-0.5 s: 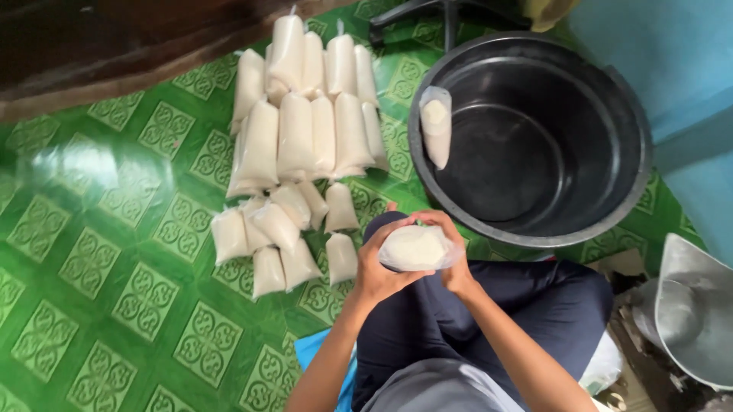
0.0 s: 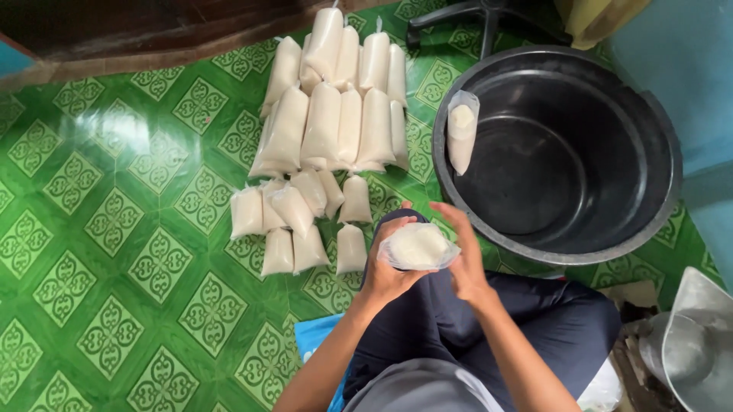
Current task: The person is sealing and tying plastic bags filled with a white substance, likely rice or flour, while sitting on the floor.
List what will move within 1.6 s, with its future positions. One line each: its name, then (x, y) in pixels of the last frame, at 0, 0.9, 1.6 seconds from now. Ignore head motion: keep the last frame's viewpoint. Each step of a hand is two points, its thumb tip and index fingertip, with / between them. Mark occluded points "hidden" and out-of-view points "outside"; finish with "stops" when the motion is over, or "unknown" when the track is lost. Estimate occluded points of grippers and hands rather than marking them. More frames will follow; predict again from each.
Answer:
left hand: (443, 268)/(408, 218) (405, 229)/(404, 229) (422, 248)/(407, 210)
right hand: (449, 267)/(434, 206) (433, 226)/(429, 229) (432, 218)/(434, 225)

